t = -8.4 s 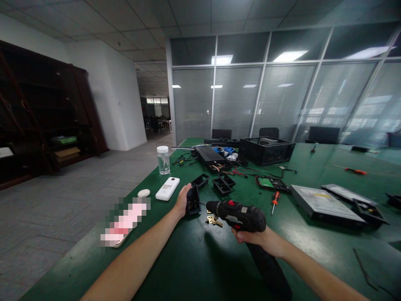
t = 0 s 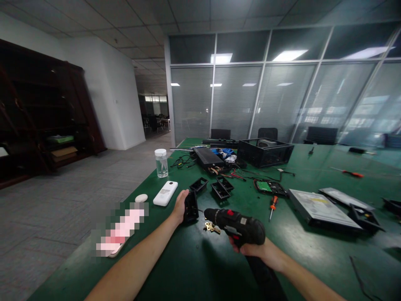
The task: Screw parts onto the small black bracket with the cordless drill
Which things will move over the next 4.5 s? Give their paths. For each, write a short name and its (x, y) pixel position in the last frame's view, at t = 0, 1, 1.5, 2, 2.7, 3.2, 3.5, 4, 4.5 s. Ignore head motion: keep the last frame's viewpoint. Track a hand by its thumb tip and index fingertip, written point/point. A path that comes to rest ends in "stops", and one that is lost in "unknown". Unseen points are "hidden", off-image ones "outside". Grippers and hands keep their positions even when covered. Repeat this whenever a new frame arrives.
right hand: (242, 253)/(232, 242) (240, 249)/(233, 243) (237, 247)/(232, 243) stops

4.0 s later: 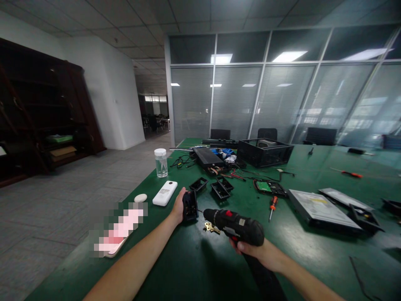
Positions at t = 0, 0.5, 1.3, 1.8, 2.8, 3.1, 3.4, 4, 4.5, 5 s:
right hand: (238, 246)/(234, 245) (236, 246)/(233, 243) (236, 247)/(233, 244) (238, 255)/(227, 239) (236, 258)/(231, 251) (236, 254)/(233, 249) stops

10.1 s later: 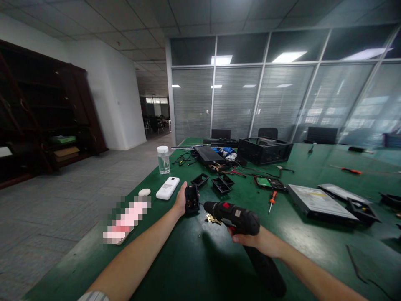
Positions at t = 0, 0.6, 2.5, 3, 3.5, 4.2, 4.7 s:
right hand: (235, 241)/(232, 236) (234, 240)/(233, 236) (242, 238)/(230, 228) (238, 240)/(232, 235) stops

